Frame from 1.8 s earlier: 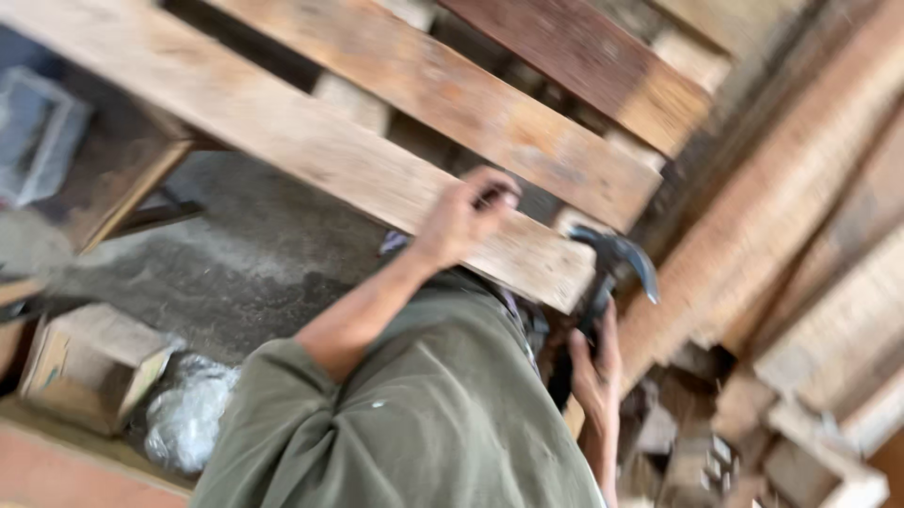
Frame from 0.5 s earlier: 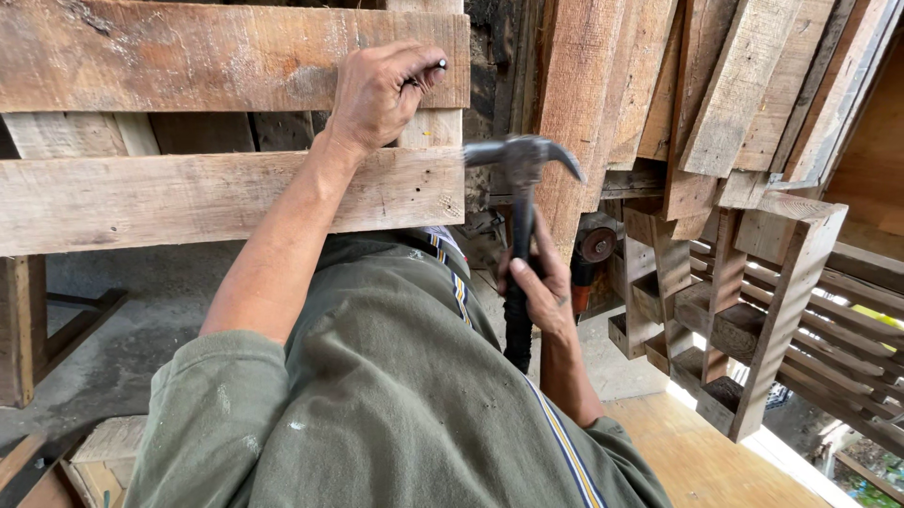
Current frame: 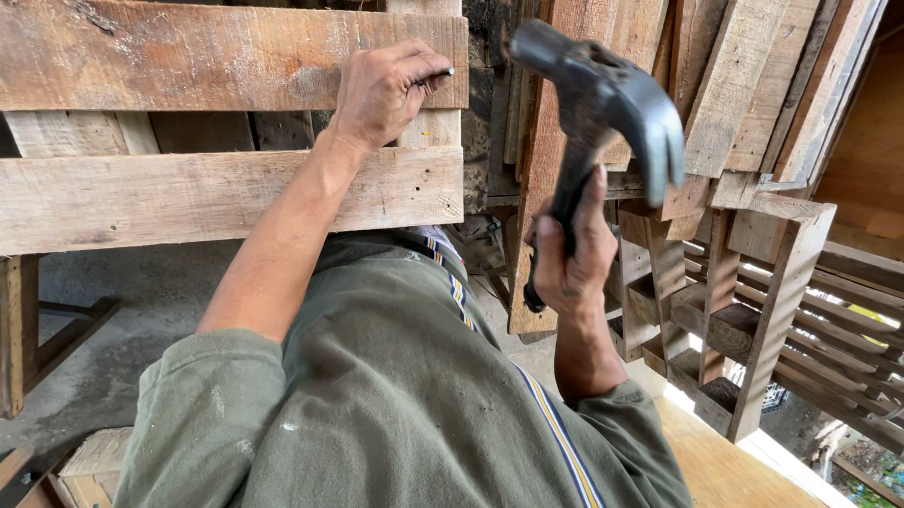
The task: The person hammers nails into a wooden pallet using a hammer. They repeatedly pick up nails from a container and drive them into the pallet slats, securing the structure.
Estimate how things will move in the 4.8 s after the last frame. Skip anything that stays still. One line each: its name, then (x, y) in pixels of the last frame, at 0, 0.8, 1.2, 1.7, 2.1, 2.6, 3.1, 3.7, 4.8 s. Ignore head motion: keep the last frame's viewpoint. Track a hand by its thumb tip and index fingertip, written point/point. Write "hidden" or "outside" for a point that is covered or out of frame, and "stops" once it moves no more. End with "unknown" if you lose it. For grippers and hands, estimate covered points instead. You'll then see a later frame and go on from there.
claw hammer with black handle: (576, 167) (544, 165) (541, 172) (740, 304) (646, 186) (651, 182) (662, 180) (756, 276) (492, 132)
steel nail: (446, 72) (429, 83) stops
left hand: (437, 72)/(449, 75) (394, 20)/(386, 2) (366, 20)/(347, 14) (355, 15)/(340, 14) (349, 19)/(337, 11) (347, 15)/(337, 8) (342, 13)/(333, 7) (338, 16)/(328, 9) outside
right hand: (548, 214)/(600, 171) (526, 204)/(558, 158) (527, 205)/(563, 159) (624, 271)/(614, 246) (571, 230)/(586, 212) (595, 229)/(609, 200) (610, 262)/(605, 202) (643, 258)/(632, 233) (480, 154)/(504, 91)

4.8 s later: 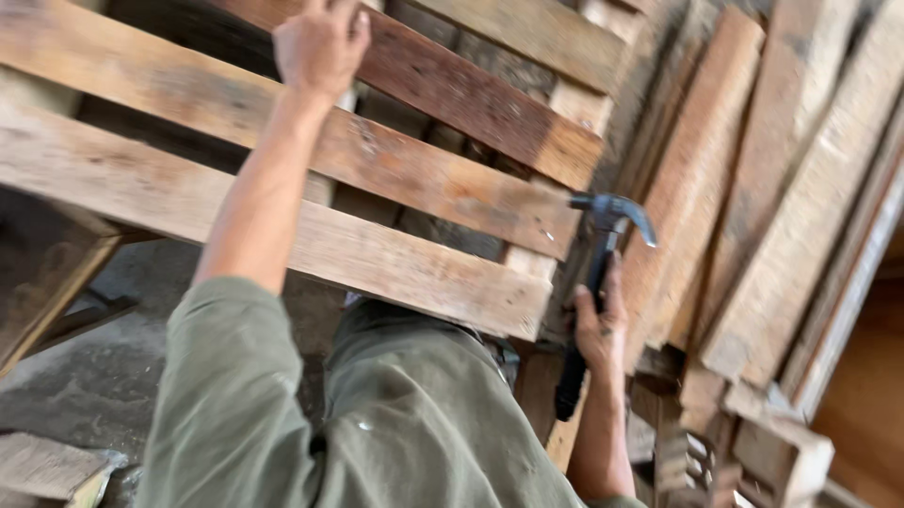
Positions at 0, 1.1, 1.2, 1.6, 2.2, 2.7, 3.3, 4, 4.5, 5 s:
claw hammer with black handle: (596, 279) (585, 275) (596, 252) (613, 248) (652, 259) (629, 251) (638, 249) (633, 247) (633, 251) (641, 256)
bunch of nails: hidden hidden hidden hidden (310, 9) (427, 68) (582, 147) (557, 151) (577, 155) (575, 167)
dark reddish-brown wooden slat: (395, 63) (390, 52) (360, 28) (397, 72) (400, 72) (438, 85) stops
left hand: (362, 15)/outside (402, 12)/(378, 1) (405, 2)/(377, 5) (325, 18)/(331, 21) (321, 10)/(316, 22) (412, 49)/(400, 54) (589, 150)/(599, 136) (577, 157)/(564, 156) (605, 163)/(597, 159) (601, 169)/(600, 166)
right hand: (581, 292)/(616, 254) (577, 256)/(613, 226) (586, 258)/(623, 229) (612, 242)/(643, 221) (629, 265)/(684, 245) (608, 259)/(652, 220) (619, 259)/(662, 223) (614, 261)/(658, 226) (615, 264)/(659, 227) (624, 265)/(663, 232)

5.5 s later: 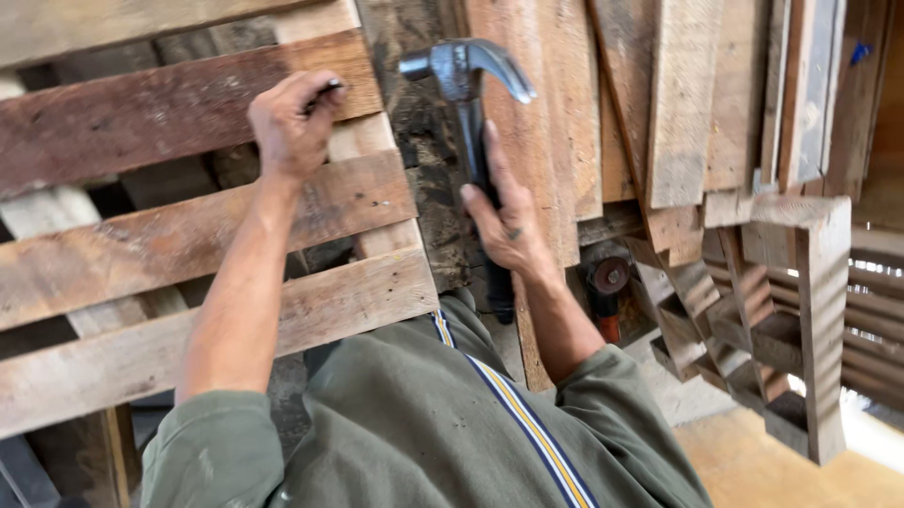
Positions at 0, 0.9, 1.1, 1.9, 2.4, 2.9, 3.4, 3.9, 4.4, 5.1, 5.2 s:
claw hammer with black handle: (476, 158) (464, 148) (427, 168) (436, 153) (490, 133) (504, 149) (446, 154) (497, 136) (500, 132) (415, 159) (407, 149)
bunch of nails: (311, 104) hidden hidden hidden hidden hidden hidden hidden hidden hidden (144, 104)
left hand: (341, 86)/(343, 86) (347, 86)/(354, 88) (347, 81)/(354, 84) (206, 67)/(202, 29) (209, 50)/(208, 39) (217, 60)/(213, 37) (216, 62)/(210, 36) (203, 62)/(200, 35) (200, 61)/(191, 22) (170, 71)/(158, 62) (162, 86)/(144, 86)
right hand: (468, 191)/(497, 123) (457, 194)/(477, 148) (431, 190)/(425, 125) (441, 190)/(438, 141) (447, 185)/(444, 135) (448, 193)/(451, 140) (435, 173)/(437, 124) (478, 161)/(482, 172) (438, 170)/(436, 121) (423, 171)/(396, 114) (410, 165)/(386, 103)

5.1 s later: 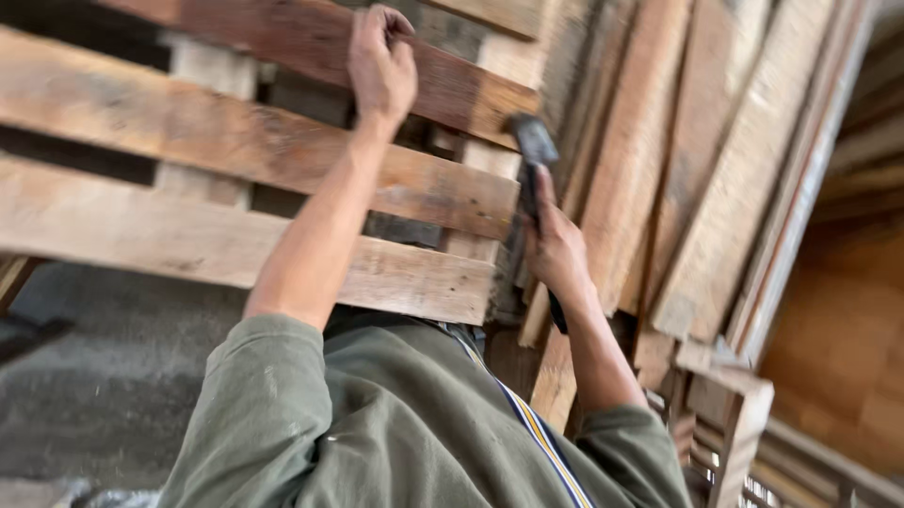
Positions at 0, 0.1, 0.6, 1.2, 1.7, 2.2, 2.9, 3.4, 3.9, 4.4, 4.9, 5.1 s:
claw hammer with black handle: (537, 205) (541, 195) (458, 174) (173, 86) (170, 93) (127, 53) (169, 98) (170, 103) (166, 112) (180, 117) outside outside
bunch of nails: hidden (363, 48) outside hidden hidden hidden outside outside outside hidden hidden hidden
left hand: (401, 40)/(402, 30) (386, 46)/(375, 37) outside outside outside outside outside outside outside outside outside outside
right hand: (531, 217)/(551, 167) (529, 207)/(553, 156) (440, 190)/(484, 139) (154, 101)/(193, 49) (156, 110)/(186, 52) (122, 83)/(143, 24) (146, 126)/(189, 82) (152, 127)/(188, 78) (149, 125)/(188, 76) (162, 131)/(199, 81) outside outside

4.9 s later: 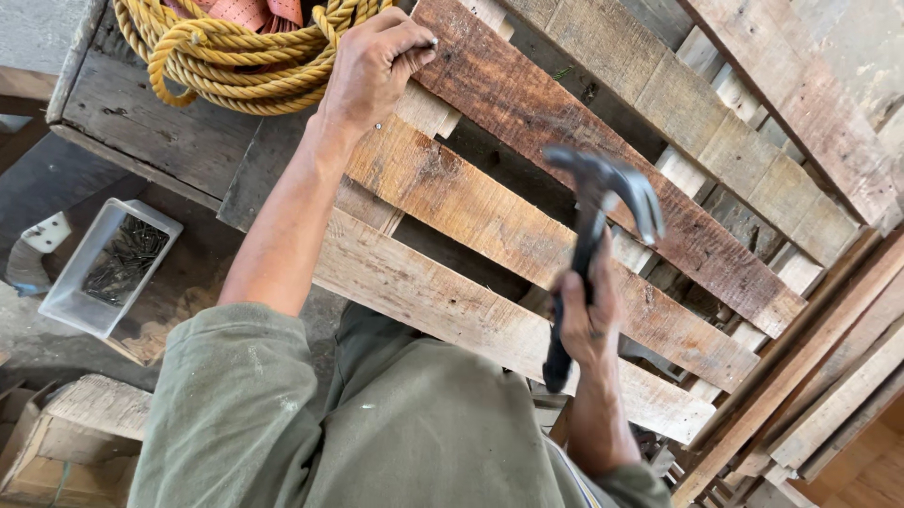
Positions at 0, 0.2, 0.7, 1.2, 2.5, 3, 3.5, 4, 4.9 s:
claw hammer with black handle: (583, 254) (544, 178) (476, 144) (507, 146) (496, 151) (499, 146) (485, 145) (483, 128) (684, 160)
bunch of nails: hidden hidden hidden hidden (366, 36) (369, 20) (376, 0) outside (376, 3)
steel nail: (429, 47) (424, 44) hidden hidden hidden hidden hidden hidden (378, 3)
left hand: (432, 51)/(436, 42) (428, 49)/(432, 37) (422, 44)/(420, 34) (402, 51)/(399, 26) (401, 19)/outside (399, 15)/outside (402, 10)/outside outside (403, 2)/outside
right hand: (569, 275)/(605, 233) (533, 218)/(564, 171) (468, 155)/(502, 96) (495, 177)/(547, 122) (490, 155)/(520, 83) (499, 160)/(524, 92) (484, 174)/(501, 108) (518, 152)/(532, 90) (557, 154)/(553, 146)

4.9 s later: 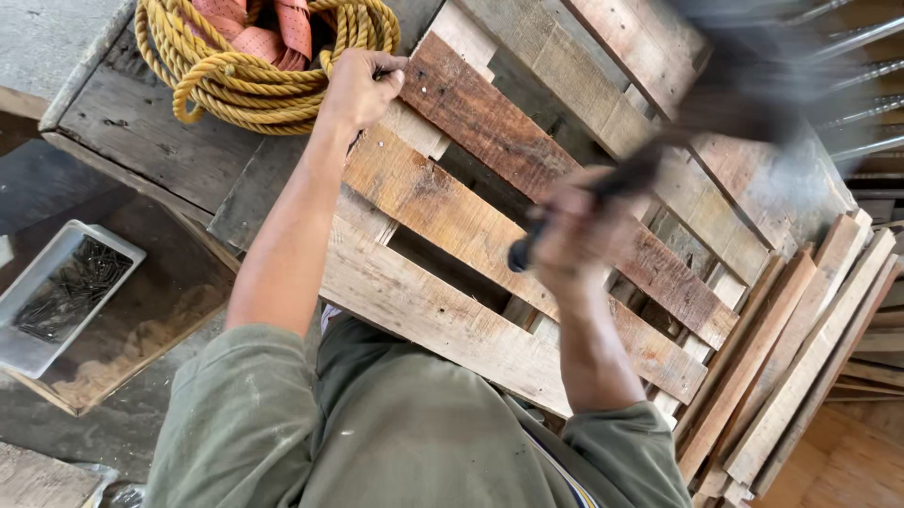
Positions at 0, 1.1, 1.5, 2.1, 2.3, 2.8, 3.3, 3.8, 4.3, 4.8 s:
claw hammer with black handle: (636, 172) (530, 236) (516, 238) (492, 222) (486, 222) (496, 113) (523, 91) (523, 90) (524, 105) (525, 109)
bunch of nails: (380, 75) outside outside outside outside outside outside outside outside hidden
gray-brown wooden slat: (629, 130) (693, 135) (701, 145) (634, 79) (624, 49) (636, 38) (618, 45) (622, 49) (604, 54) (592, 67)
left hand: (402, 75)/(405, 61) outside outside outside outside outside outside outside outside outside
right hand: (543, 174)/(540, 168) (515, 249)/(545, 209) (504, 251)/(538, 207) (480, 236)/(508, 194) (474, 234)/(496, 195) (477, 136)/(526, 95) (504, 109)/(545, 68) (506, 110)/(550, 69) (508, 115)/(549, 74) (515, 115)/(553, 78)

